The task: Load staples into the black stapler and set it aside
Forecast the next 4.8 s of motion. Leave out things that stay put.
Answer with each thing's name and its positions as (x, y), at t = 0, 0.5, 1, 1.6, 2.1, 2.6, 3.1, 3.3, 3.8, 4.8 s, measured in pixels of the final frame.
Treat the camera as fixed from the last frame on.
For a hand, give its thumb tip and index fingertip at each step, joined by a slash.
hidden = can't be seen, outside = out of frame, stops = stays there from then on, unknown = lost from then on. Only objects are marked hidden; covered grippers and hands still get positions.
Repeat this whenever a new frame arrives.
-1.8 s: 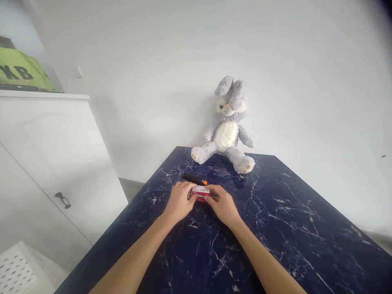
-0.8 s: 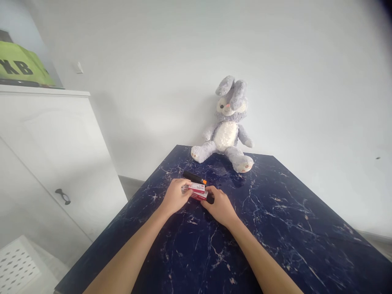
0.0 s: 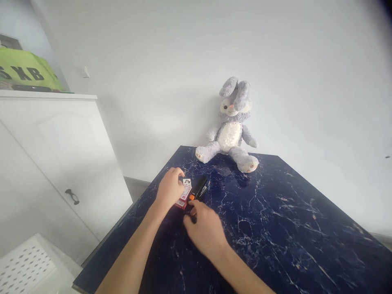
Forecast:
black stapler with orange button: (198, 190) (198, 193) (207, 201) (211, 199) (214, 199) stops
red and white staple box: (185, 192) (182, 190) (184, 192) (187, 195) (192, 195) (198, 196) (205, 196) (224, 212) (234, 205) (228, 201)
red and white staple box: (181, 203) (180, 199) (180, 200) hidden hidden hidden (183, 194) stops
left hand: (176, 184)/(183, 178) (180, 202)/(181, 185) (187, 177)/(190, 176) (186, 191)/(193, 191) (190, 199)/(198, 202) (192, 200)/(196, 206) (206, 186)/(206, 182) (229, 204)/(226, 197) (232, 210)/(227, 199) (223, 197)/(222, 198)
right hand: (191, 215)/(190, 201) (207, 201)/(203, 179) (215, 210)/(215, 205) (222, 206)/(220, 200) (224, 206)/(221, 202) (238, 207)/(233, 204) (245, 197)/(240, 195) (246, 205)/(240, 202) (241, 211)/(235, 209) (254, 202)/(250, 193)

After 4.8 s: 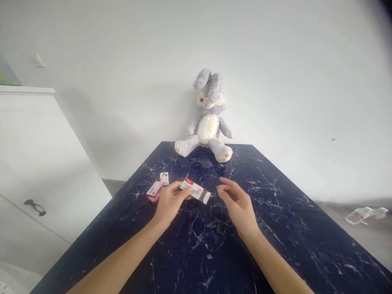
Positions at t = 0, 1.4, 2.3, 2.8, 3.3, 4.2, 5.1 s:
black stapler with orange button: (186, 191) (186, 191) (186, 191) (186, 192) (189, 193) (195, 198) (203, 195)
red and white staple box: (195, 190) (201, 189) (166, 198) (165, 213) (165, 213) (165, 213) (194, 192)
small white printed box: (164, 178) (164, 178) (164, 178) (164, 178) (164, 178) (186, 187) (186, 185)
left hand: (192, 187)/(192, 188) (197, 194)/(192, 186) (165, 179)/(170, 177) (179, 198)/(183, 184) (183, 200)/(185, 183) (181, 189)/(189, 187) (192, 197)/(195, 194)
right hand: (219, 188)/(218, 181) (216, 187)/(214, 178) (218, 191)/(217, 189) (197, 215)/(205, 183) (201, 206)/(206, 183) (207, 201)/(207, 200) (207, 201)/(208, 200)

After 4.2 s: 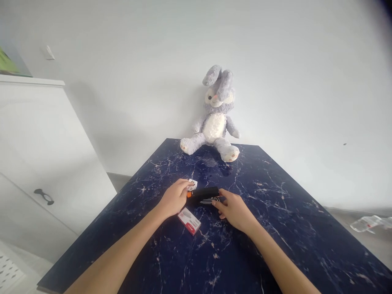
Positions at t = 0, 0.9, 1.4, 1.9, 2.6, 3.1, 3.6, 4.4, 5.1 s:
black stapler with orange button: (203, 196) (211, 194) (205, 193) stops
red and white staple box: (189, 220) (202, 191) (211, 201) (214, 196) (224, 208) (213, 193) (222, 200) (217, 191) (205, 186)
left hand: (188, 187)/(196, 185) (201, 196)/(204, 192) (208, 197)/(216, 199) (207, 203)/(212, 187) (214, 215)/(217, 198) (206, 192)/(208, 185) (218, 211)/(218, 206) (210, 198)/(215, 188) (207, 191)/(209, 190)
right hand: (214, 200)/(214, 199) (214, 200)/(215, 199) (216, 198)/(214, 190) (221, 194)/(220, 187) (221, 196)/(218, 191) (218, 197)/(217, 192) (227, 189)/(226, 185) (217, 206)/(209, 199) (217, 205)/(206, 203)

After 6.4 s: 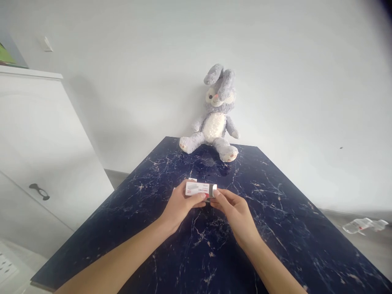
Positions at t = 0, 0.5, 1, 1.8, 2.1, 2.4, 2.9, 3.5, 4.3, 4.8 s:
black stapler with orange button: (207, 201) (204, 198) (202, 195) (202, 193) (203, 192) (203, 193) (203, 193) (202, 193) (207, 194) (214, 199)
red and white staple box: (199, 189) (201, 196) (206, 214) stops
red and white staple box: (174, 209) (174, 209) (174, 209) (174, 209) (174, 209) (174, 209) (174, 209) (174, 209) (179, 212) (183, 214)
silver strip of staples: (214, 188) (219, 190) (223, 192) (230, 197) (221, 195) (221, 197) (220, 198) (222, 199) hidden hidden
left hand: (205, 193)/(201, 185) (209, 197)/(207, 189) (194, 192)/(196, 189) (188, 193)/(191, 192) (187, 193)/(191, 190) (187, 193)/(191, 190) (189, 191)/(191, 189) (189, 194)/(191, 186) (207, 212)/(204, 199) (178, 237)/(199, 210)
right hand: (216, 191)/(209, 188) (213, 198)/(205, 195) (223, 193)/(225, 194) (227, 200)/(230, 200) (225, 194)/(223, 192) (221, 198)/(219, 197) (221, 200)/(218, 198) (234, 198)/(233, 194) (218, 198)/(222, 178) (221, 210)/(222, 204)

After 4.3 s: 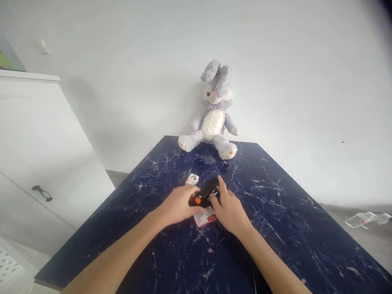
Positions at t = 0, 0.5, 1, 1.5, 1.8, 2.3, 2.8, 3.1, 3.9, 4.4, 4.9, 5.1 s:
black stapler with orange button: (206, 192) (213, 196) (213, 198) (213, 198) (213, 198) (213, 198) (213, 198) (214, 197) (215, 198) (238, 192) (298, 185) (297, 191)
red and white staple box: (206, 217) (206, 217) (236, 265) (221, 258) (220, 268) (208, 248) (199, 231) (203, 218) (220, 214) (229, 213) (268, 202) (281, 198)
red and white staple box: (177, 200) (177, 200) (177, 200) (207, 247) (226, 257) (208, 260) (199, 227) (203, 216) (206, 220) (229, 210) (287, 196) (282, 195)
red and white staple box: (179, 210) (182, 212) (193, 232) (196, 233) (198, 235) (216, 247) (199, 214) (203, 206) (205, 207) (226, 201) (284, 189) (282, 191)
small white printed box: (192, 180) (192, 180) (192, 180) (192, 180) (192, 180) (192, 180) (192, 180) (192, 180) (203, 189) (224, 184) (273, 177) (271, 180)
left hand: (205, 209)/(203, 197) (177, 234)/(197, 207) (189, 259)/(210, 223) (191, 256)/(208, 229) (196, 258)/(211, 225) (210, 275)/(218, 241) (198, 233)/(201, 210) (208, 224)/(204, 205) (205, 218)/(204, 186) (230, 217)/(224, 181) (296, 209)/(277, 176) (273, 208)/(265, 185)
right hand: (217, 196)/(220, 175) (219, 207)/(221, 201) (239, 273)/(233, 250) (220, 261)/(220, 249) (238, 273)/(237, 260) (219, 268)/(228, 213) (229, 193)/(227, 195) (218, 195)/(225, 207) (219, 196)/(224, 208) (241, 202)/(242, 196) (302, 193)/(301, 190) (326, 194)/(324, 191)

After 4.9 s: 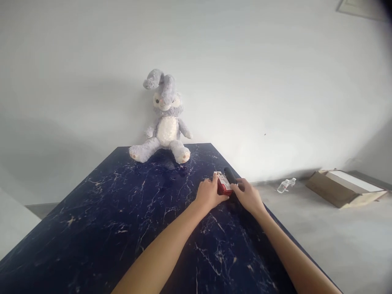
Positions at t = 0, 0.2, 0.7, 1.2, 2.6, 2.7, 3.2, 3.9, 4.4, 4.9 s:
black stapler with orange button: (232, 179) (231, 184) (231, 184) (231, 184) (226, 174) (226, 174) (217, 177) (152, 189) (141, 192) (130, 199)
red and white staple box: (211, 200) (222, 193) (222, 193) (222, 193) hidden hidden (209, 196) hidden hidden hidden
red and white staple box: (225, 190) (223, 190) (223, 190) (223, 190) hidden hidden (210, 193) hidden hidden hidden
red and white staple box: (225, 184) (223, 186) (223, 186) (223, 186) (223, 186) (223, 186) (211, 187) (135, 201) (121, 197) (114, 195)
small white printed box: (218, 175) (217, 177) (217, 177) (217, 177) (217, 177) (217, 177) (204, 178) (143, 186) (134, 186) (134, 187)
left hand: (232, 200)/(218, 174) (213, 205)/(208, 185) (163, 212)/(169, 197) (163, 217)/(170, 204) (162, 217)/(172, 211) (158, 214)/(166, 208) (136, 207)/(143, 202) (137, 208)/(135, 186) (125, 206)/(124, 186) (109, 199)/(115, 184)
right hand: (234, 184)/(235, 181) (246, 182)/(247, 179) (172, 207)/(172, 209) (173, 209)/(172, 211) (207, 174)/(208, 174) (220, 171)/(224, 167) (214, 178)/(217, 182) (144, 190)/(152, 190) (148, 196)/(148, 185) (141, 201)/(141, 193)

